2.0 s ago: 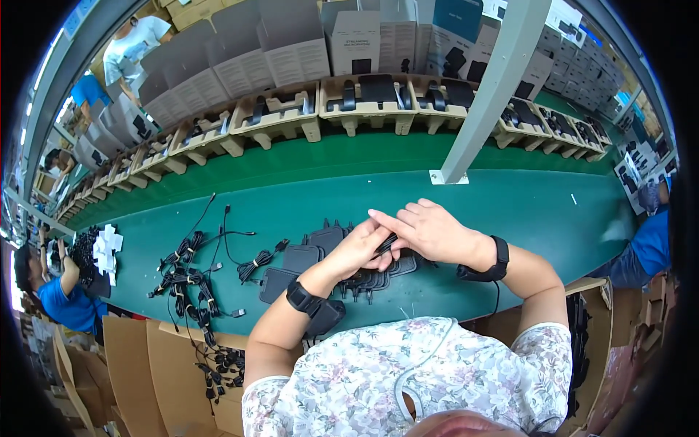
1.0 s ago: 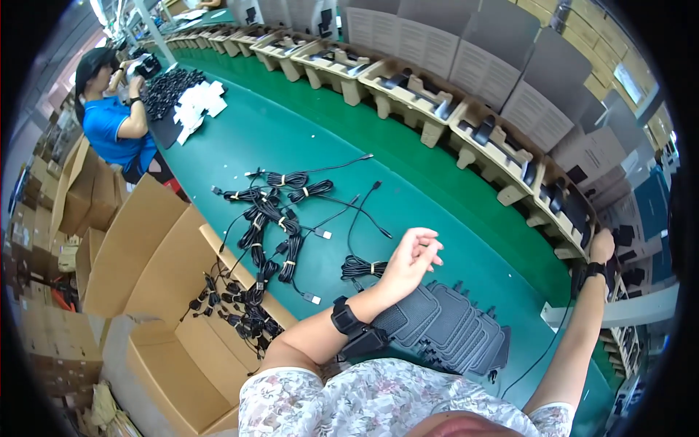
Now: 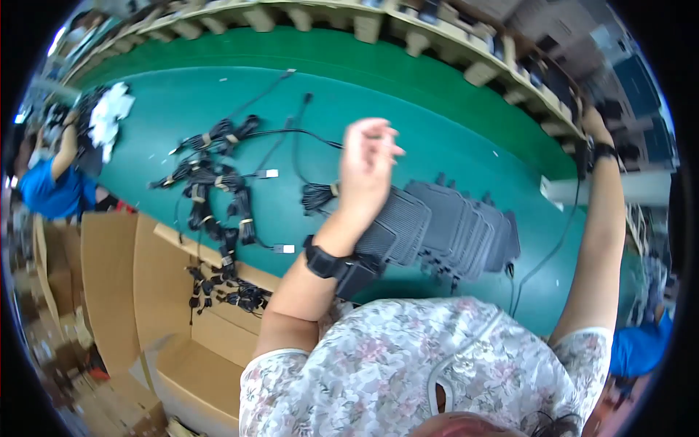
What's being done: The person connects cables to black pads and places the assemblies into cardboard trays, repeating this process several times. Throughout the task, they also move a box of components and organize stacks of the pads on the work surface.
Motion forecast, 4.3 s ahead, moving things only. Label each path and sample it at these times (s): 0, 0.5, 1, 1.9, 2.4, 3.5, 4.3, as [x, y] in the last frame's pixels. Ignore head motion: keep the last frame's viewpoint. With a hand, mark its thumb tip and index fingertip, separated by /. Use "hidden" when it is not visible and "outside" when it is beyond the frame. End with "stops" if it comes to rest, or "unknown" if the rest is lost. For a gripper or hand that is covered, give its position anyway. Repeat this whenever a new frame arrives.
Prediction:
coiled black USB cable: [320, 196] [320, 196] [347, 144] [445, 179] [534, 45] hidden hidden
black textured pad: [374, 239] [374, 239] [374, 239] [374, 239] [374, 239] [374, 239] [325, 178]
left hand: [393, 135]/[387, 120] [360, 139]/[355, 121] [338, 151]/[330, 139] [439, 165]/[441, 172] [333, 119]/[330, 107] [349, 132]/[346, 119] [313, 206]/[312, 170]
right hand: [582, 106]/[583, 103] [558, 89]/[558, 85] [435, 142]/[430, 125] [447, 174]/[436, 149] [532, 48]/[533, 45] [525, 54]/[531, 59] [492, 48]/[494, 35]

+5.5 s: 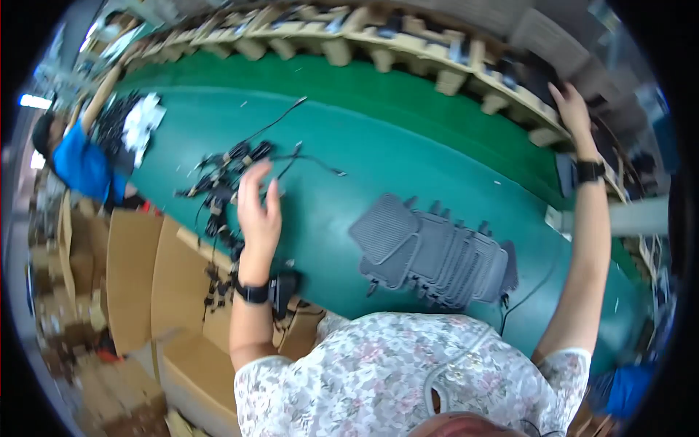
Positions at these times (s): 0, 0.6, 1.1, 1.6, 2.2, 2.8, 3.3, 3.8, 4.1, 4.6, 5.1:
coiled black USB cable: [233, 153] [252, 134] [390, 148] [478, 138] [443, 185] [529, 67] hidden hidden hidden hidden hidden
black textured pad: [383, 227] [383, 227] [383, 227] [383, 227] [383, 227] [383, 227] [383, 227] [410, 200] [393, 200] [404, 147] [479, 37]
left hand: [274, 180]/[270, 164] [240, 147]/[233, 135] [373, 144]/[371, 129] [471, 233]/[477, 211] [436, 186]/[440, 184] [406, 180]/[397, 158] [378, 169]/[367, 148] [411, 209]/[399, 159] [400, 231]/[373, 181] [357, 238]/[340, 208] [346, 254]/[330, 229]
right hand: [559, 82]/[565, 81] [568, 108]/[567, 102] [425, 141]/[414, 107] [493, 113]/[467, 113] [452, 185]/[451, 165] [530, 65]/[531, 56] [507, 51]/[513, 52] [524, 63]/[526, 57] [427, 119]/[420, 95] [410, 151]/[418, 131] [487, 39]/[503, 51]

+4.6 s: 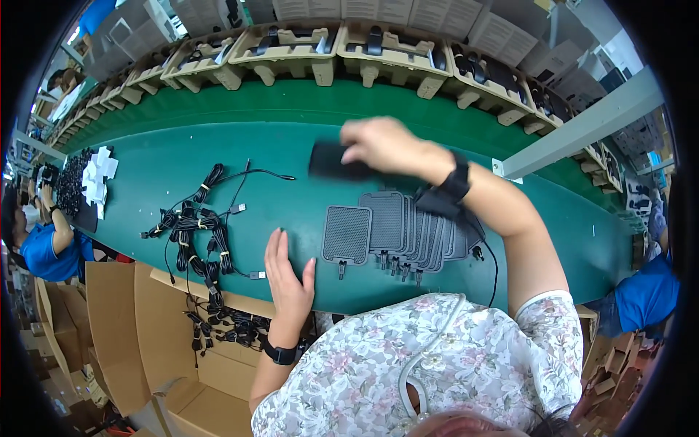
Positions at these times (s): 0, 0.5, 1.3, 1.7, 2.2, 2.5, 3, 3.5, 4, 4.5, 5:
coiled black USB cable: [209, 181] [209, 181] [204, 196] [287, 217] [350, 168] [355, 229] [364, 143] [401, 14] hidden hidden hidden
black textured pad: [337, 161] [407, 31] [440, 44] [440, 44] [440, 44] [440, 44] [440, 44] hidden hidden hidden hidden
left hand: [309, 260]/[285, 234] [300, 279]/[279, 258] [205, 204]/[188, 193] [284, 210]/[273, 197] [380, 241]/[386, 222] [356, 219]/[366, 218] [331, 181]/[319, 151] [305, 182]/[290, 157] [290, 186]/[273, 162] [281, 181]/[269, 162] [276, 177]/[266, 162]
right hand: [347, 162]/[352, 140] [416, 31]/[434, 41] [417, 67]/[417, 52] [300, 213]/[274, 194] [343, 158]/[319, 144] [357, 230]/[343, 200] [374, 151]/[367, 131] [402, 10]/[406, 5] [374, 25]/[382, 22] [377, 34]/[383, 31] [328, 74]/[331, 62]

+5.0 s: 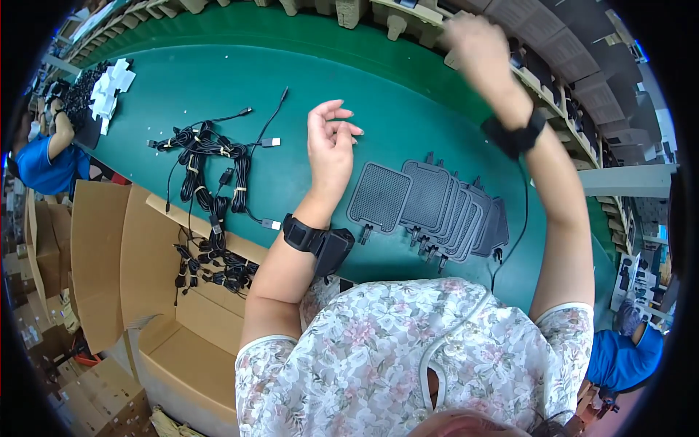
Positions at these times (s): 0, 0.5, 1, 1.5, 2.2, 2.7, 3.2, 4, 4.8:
coiled black USB cable: [189, 137] [189, 137] [189, 137] [189, 137] [189, 137] [172, 127] [367, 138] [409, 165] outside
black textured pad: [379, 197] [400, 130] [420, 98] [489, 6] [510, 34] [510, 34] [510, 34] [510, 34] hidden
left hand: [347, 124]/[342, 103] [389, 120]/[388, 99] [407, 134]/[405, 115] [392, 145]/[383, 119] [190, 159]/[187, 139] [169, 156]/[160, 150] [345, 183]/[342, 158] [401, 176]/[407, 174] [361, 109]/[356, 91]
right hand: [446, 40]/[454, 30] [403, 115]/[402, 95] [448, 74]/[441, 60] outside [448, 119]/[437, 102] [449, 161]/[441, 153] [364, 194]/[345, 151] [421, 207]/[425, 181] outside

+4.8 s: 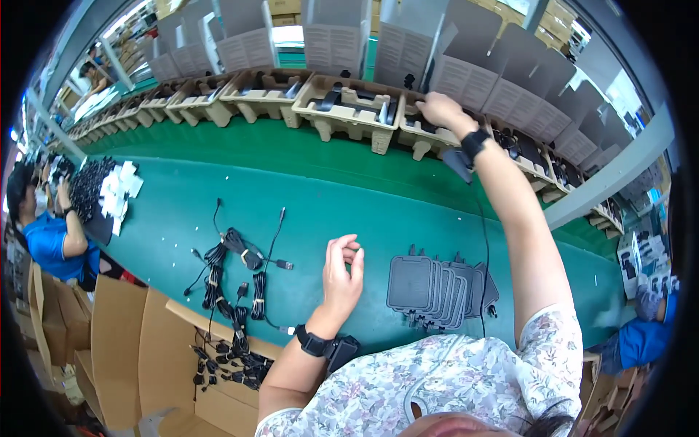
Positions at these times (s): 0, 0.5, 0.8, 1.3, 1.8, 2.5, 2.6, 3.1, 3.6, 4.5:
coiled black USB cable: [425, 103] [400, 91] hidden hidden hidden hidden hidden hidden hidden hidden
coiled black USB cable: [244, 249] [244, 249] [244, 249] [244, 249] [244, 249] [244, 249] [244, 249] [244, 249] [232, 254] [355, 190]
black textured pad: [410, 282] [410, 282] [410, 282] [410, 282] [392, 276] [360, 93] [356, 90] [362, 107] [370, 127] [370, 127]
left hand: [359, 253]/[353, 238] [357, 249]/[354, 234] [358, 254]/[358, 239] [350, 240]/[353, 231] [335, 248]/[337, 239] [329, 255]/[332, 245] [323, 255]/[325, 245] [303, 268]/[305, 262] [329, 283]/[328, 275] [321, 279]/[309, 262]
right hand: [418, 104]/[426, 107] [398, 99]/[404, 92] [405, 100]/[407, 97] [400, 104]/[403, 104] [407, 291]/[373, 268] [361, 84]/[369, 81] [359, 81]/[370, 78] [279, 129]/[285, 120] [212, 291]/[218, 264] [321, 247]/[318, 245]

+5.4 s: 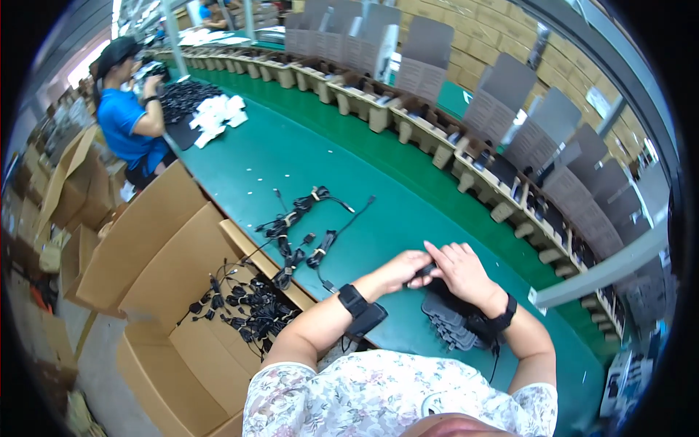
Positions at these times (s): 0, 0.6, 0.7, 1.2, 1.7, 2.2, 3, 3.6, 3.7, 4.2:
coiled black USB cable: [424, 271] [456, 127] [474, 128] hidden hidden hidden hidden hidden hidden hidden
black textured pad: [447, 298] [447, 298] [447, 298] [447, 298] [447, 298] [447, 298] [429, 270] [437, 161] [450, 125] hidden
left hand: [431, 253]/[435, 267] [396, 234]/[397, 224] [407, 235]/[409, 223] [417, 243]/[420, 232] [417, 238]/[421, 228] [420, 234]/[425, 226] [418, 229]/[420, 220] [403, 205]/[399, 192] [400, 203]/[398, 190] [383, 195]/[385, 183]
right hand: [433, 274]/[427, 248] [459, 117]/[466, 126] [469, 119]/[479, 128] [468, 131]/[474, 133] [474, 146]/[477, 143] [478, 164]/[476, 155] [447, 261]/[440, 237] [447, 134]/[447, 130] [456, 106]/[453, 104] [433, 95]/[437, 93]

